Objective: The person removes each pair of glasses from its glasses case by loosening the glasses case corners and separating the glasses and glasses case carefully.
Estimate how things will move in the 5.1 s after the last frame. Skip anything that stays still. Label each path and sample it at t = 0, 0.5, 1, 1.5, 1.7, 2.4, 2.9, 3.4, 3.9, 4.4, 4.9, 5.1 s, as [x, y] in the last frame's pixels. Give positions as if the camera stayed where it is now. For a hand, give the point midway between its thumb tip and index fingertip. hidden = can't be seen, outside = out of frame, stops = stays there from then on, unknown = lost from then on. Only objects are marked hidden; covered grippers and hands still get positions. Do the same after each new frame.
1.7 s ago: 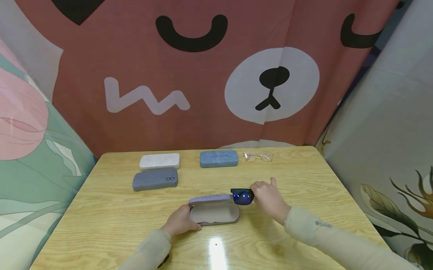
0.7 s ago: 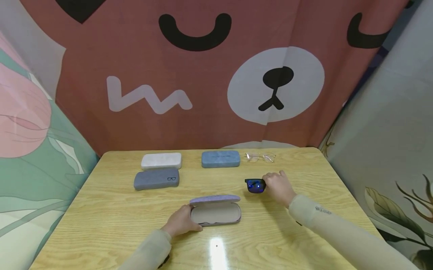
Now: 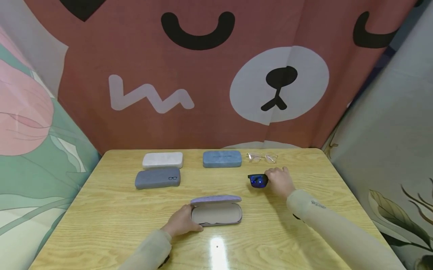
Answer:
right hand: [271, 179] [271, 175] [271, 171] [270, 171] [269, 171] [269, 171] [271, 173] [269, 170] [272, 171] [268, 171] [263, 176] [261, 180]

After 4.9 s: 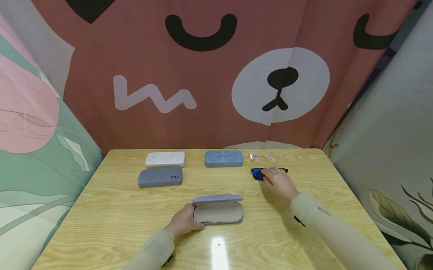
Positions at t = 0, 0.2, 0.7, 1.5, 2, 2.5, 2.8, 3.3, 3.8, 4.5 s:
right hand: [264, 176] [262, 179] [259, 182] [236, 194] [225, 196] [224, 201] [224, 204] [224, 210] [224, 214] [225, 217]

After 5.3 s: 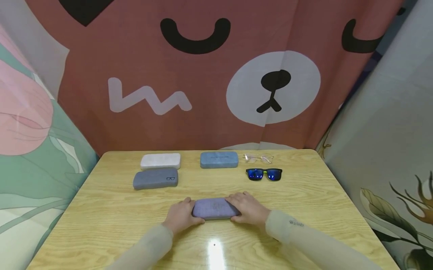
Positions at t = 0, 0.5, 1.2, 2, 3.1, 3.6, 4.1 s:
purple glasses case: [216, 208] [216, 199] [218, 190] [219, 179] [222, 176] stops
left hand: [201, 215] [202, 204] [204, 195] [207, 182] stops
right hand: [229, 209] [230, 200] [232, 191] [232, 180] [235, 176] [232, 176] [231, 175]

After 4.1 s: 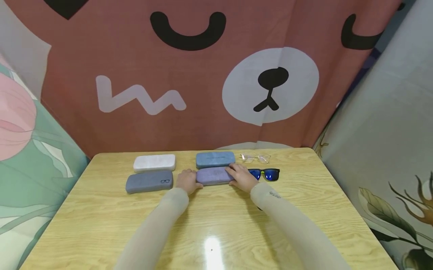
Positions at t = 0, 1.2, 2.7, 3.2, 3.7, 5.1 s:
gray glasses case with glasses logo: [150, 181] [149, 182] [150, 180] [151, 181] [152, 181] [158, 184]
left hand: [201, 182] [163, 181] [134, 185] [135, 185] [134, 184] [143, 188]
right hand: [228, 176] [216, 180] [183, 179] [176, 179] [169, 178] [176, 181]

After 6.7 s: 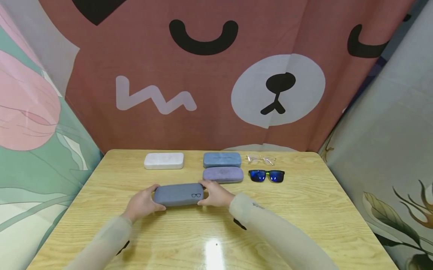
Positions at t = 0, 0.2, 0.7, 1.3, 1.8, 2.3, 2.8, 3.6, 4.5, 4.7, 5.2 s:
gray glasses case with glasses logo: [179, 195] [181, 197] [185, 199] [190, 203] [197, 208] [204, 213] [212, 218] [222, 221] [227, 218] stops
left hand: [164, 198] [166, 200] [169, 202] [175, 206] [181, 210] [188, 216] [196, 220] [205, 223] [210, 221] stops
right hand: [199, 192] [201, 194] [205, 197] [212, 201] [218, 206] [225, 213] [234, 216] [243, 220] [248, 219] [247, 217] [246, 215]

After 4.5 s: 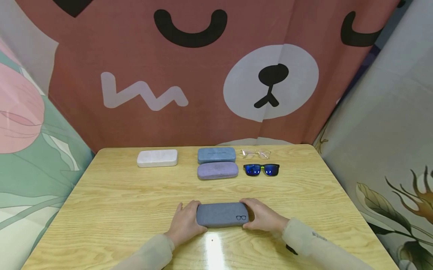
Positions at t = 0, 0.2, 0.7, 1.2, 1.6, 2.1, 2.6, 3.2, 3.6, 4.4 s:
right hand: [243, 214] [242, 213] [241, 211] [241, 210] [236, 210] [235, 209] [236, 207] [234, 200] [234, 198] [235, 189]

